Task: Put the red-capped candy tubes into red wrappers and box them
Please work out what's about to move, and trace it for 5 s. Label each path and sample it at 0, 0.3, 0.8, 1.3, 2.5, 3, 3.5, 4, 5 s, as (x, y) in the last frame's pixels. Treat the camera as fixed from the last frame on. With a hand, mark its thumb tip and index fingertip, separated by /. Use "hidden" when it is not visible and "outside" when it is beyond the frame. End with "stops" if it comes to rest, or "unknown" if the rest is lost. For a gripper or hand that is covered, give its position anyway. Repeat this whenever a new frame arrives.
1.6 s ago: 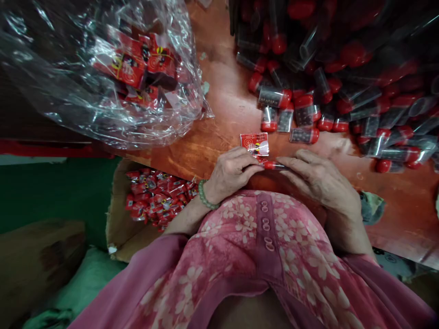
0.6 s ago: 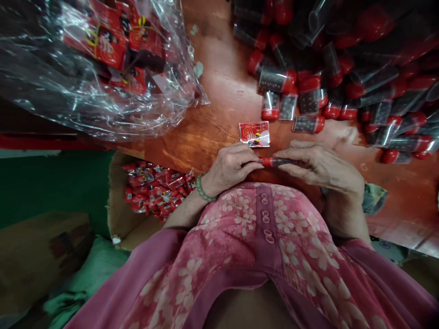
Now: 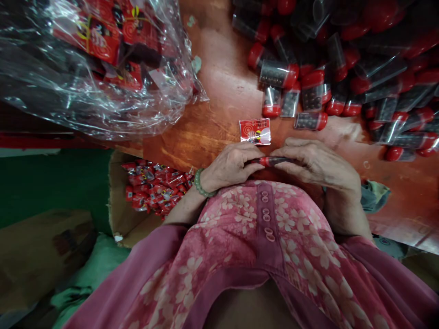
red-capped candy tube: (273, 161) (277, 162) (274, 165) (272, 165) (270, 137) (266, 135) (261, 130) (258, 130) (263, 120)
red printed wrapper: (257, 162) (260, 164) (257, 166) (254, 166) (246, 121) (242, 108) (239, 101) (242, 101) (251, 102)
left hand: (266, 166)/(265, 164) (270, 173)/(268, 174) (269, 177)/(264, 178) (271, 173)/(262, 174) (262, 137)/(261, 143) (263, 124)/(262, 125) (251, 116)/(252, 134) unknown
right hand: (276, 163)/(269, 163) (278, 165)/(270, 168) (273, 168)/(267, 168) (271, 170)/(265, 169) (281, 139)/(267, 132) (263, 143)/(260, 129) (264, 138)/(264, 123) (259, 138)/(260, 126) (259, 134)/(257, 111)

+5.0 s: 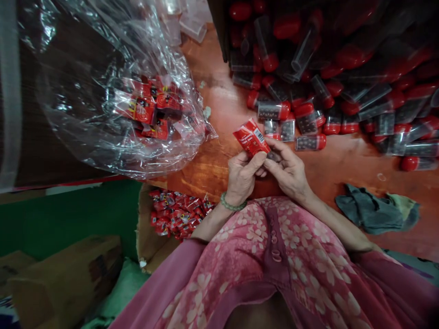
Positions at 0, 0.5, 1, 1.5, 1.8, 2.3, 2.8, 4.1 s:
red-capped candy tube: (263, 151) (262, 154) (254, 162) hidden hidden hidden hidden hidden
red printed wrapper: (251, 139) (254, 146) (252, 160) hidden hidden hidden hidden hidden
red-capped candy tube: (272, 130) (272, 130) (272, 130) (272, 130) (272, 130) (272, 130) (265, 135) (282, 177)
red printed wrapper: (258, 158) (258, 158) (258, 158) (258, 158) (258, 158) (258, 158) (258, 157) (266, 177)
left hand: (266, 152)/(261, 159) (264, 153)/(263, 164) (259, 172)/(267, 172) (179, 220)/(169, 217) (229, 191)/(227, 178) (259, 169)/(264, 163) (262, 166)/(260, 166) (271, 179)/(264, 182)
right hand: (262, 162)/(258, 142) (261, 167)/(266, 151) (253, 184)/(266, 169) (263, 172)/(262, 163) (269, 166)/(262, 157) (271, 166)/(261, 160) (269, 132)/(259, 126) (284, 183)/(276, 174)

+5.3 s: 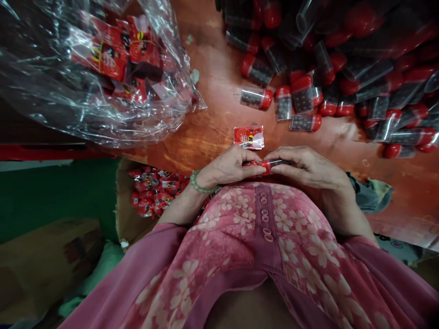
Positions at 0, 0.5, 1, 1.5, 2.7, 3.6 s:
red-capped candy tube: (274, 164) (277, 166) (280, 174) (266, 161) (263, 147) (265, 143)
red printed wrapper: (255, 165) (254, 166) (258, 170) (246, 140) (234, 132) (245, 130)
left hand: (269, 172)/(261, 178) (268, 174)/(265, 171) (261, 184)/(266, 165) (259, 165)/(262, 157) (257, 149)/(257, 143) (263, 143)/(262, 143)
right hand: (270, 169)/(261, 166) (271, 170)/(264, 164) (278, 176)/(270, 165) (272, 170)/(267, 154) (258, 153)/(257, 148) (260, 153)/(263, 140)

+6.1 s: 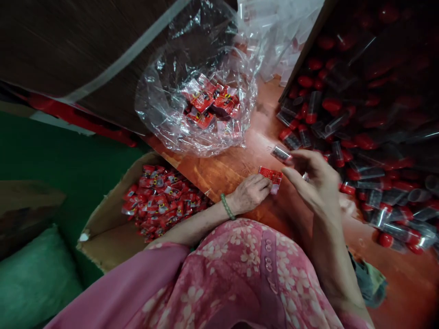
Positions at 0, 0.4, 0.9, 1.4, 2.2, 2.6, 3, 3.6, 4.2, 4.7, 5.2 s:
red-capped candy tube: (282, 154) (278, 153) (298, 171) (310, 192) (311, 206) (292, 211) (285, 211) (285, 210) (285, 201) (279, 189) (278, 182)
red printed wrapper: (270, 178) (270, 178) (272, 179) (276, 191) (277, 202) (274, 206) (272, 208) (273, 207) (273, 195) (268, 175) (272, 166)
left hand: (268, 190)/(268, 189) (273, 191)/(272, 188) (274, 195)/(269, 193) (277, 194)/(270, 194) (277, 204)/(272, 201) (277, 207)/(273, 206) (274, 210)/(270, 209) (278, 211)/(274, 211) (265, 201)/(273, 173) (273, 179)/(268, 175) (281, 175)/(280, 177)
right hand: (281, 171)/(284, 156) (275, 155)/(275, 151) (302, 174)/(297, 167) (309, 200)/(311, 191) (312, 215)/(311, 205) (298, 220)/(292, 208) (291, 218)/(283, 209) (287, 214)/(279, 207) (285, 204)/(282, 193) (279, 197)/(277, 184) (274, 192)/(278, 179)

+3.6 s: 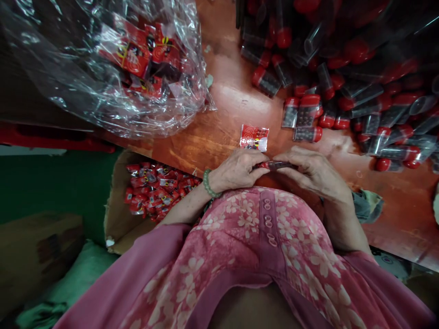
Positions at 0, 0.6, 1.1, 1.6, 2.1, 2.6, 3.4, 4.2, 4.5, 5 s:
red-capped candy tube: (276, 165) (274, 156) (265, 146) (261, 138) (259, 133) (253, 137) (261, 150) hidden hidden hidden
red printed wrapper: (261, 165) (252, 151) (243, 131) (244, 117) (244, 112) (238, 121) (256, 144) hidden hidden hidden
left hand: (269, 168)/(266, 170) (246, 161)/(252, 129) (251, 134)/(249, 133) (258, 127)/(262, 132) (255, 124)/(261, 128) (253, 128)/(256, 125) (266, 159)/(268, 154) (230, 165)/(234, 149) (251, 149)/(260, 144) (257, 145)/(257, 142)
right hand: (278, 168)/(269, 164) (273, 159)/(269, 149) (264, 153)/(261, 141) (258, 149)/(261, 135) (255, 147)/(258, 135) (250, 148)/(252, 134) (251, 170)/(258, 156) (260, 152)/(253, 143) (259, 153)/(253, 146) (297, 112)/(313, 101)

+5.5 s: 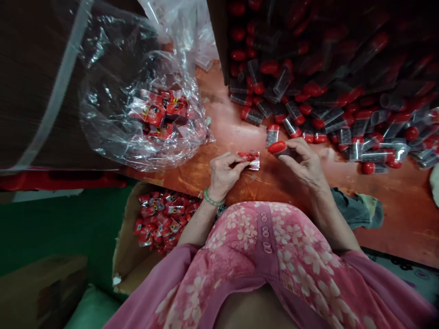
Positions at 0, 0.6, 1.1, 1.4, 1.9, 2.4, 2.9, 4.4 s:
red-capped candy tube: (283, 149) (271, 170) (274, 168) (274, 174) (271, 178) (268, 182) (267, 170) (246, 159)
red printed wrapper: (247, 158) (252, 171) (253, 174) (255, 176) (259, 180) (257, 185) (249, 163) (226, 142)
left hand: (249, 161)/(246, 164) (254, 174)/(253, 176) (258, 178)/(255, 178) (259, 180)/(256, 179) (260, 184)/(258, 183) (266, 193)/(261, 196) (256, 180)/(257, 166) (240, 151)/(248, 150)
right hand: (279, 157)/(277, 147) (274, 176)/(265, 168) (277, 172)/(268, 165) (278, 178)/(269, 172) (271, 182)/(265, 179) (266, 185)/(259, 185) (267, 174)/(261, 170) (251, 167)/(248, 164)

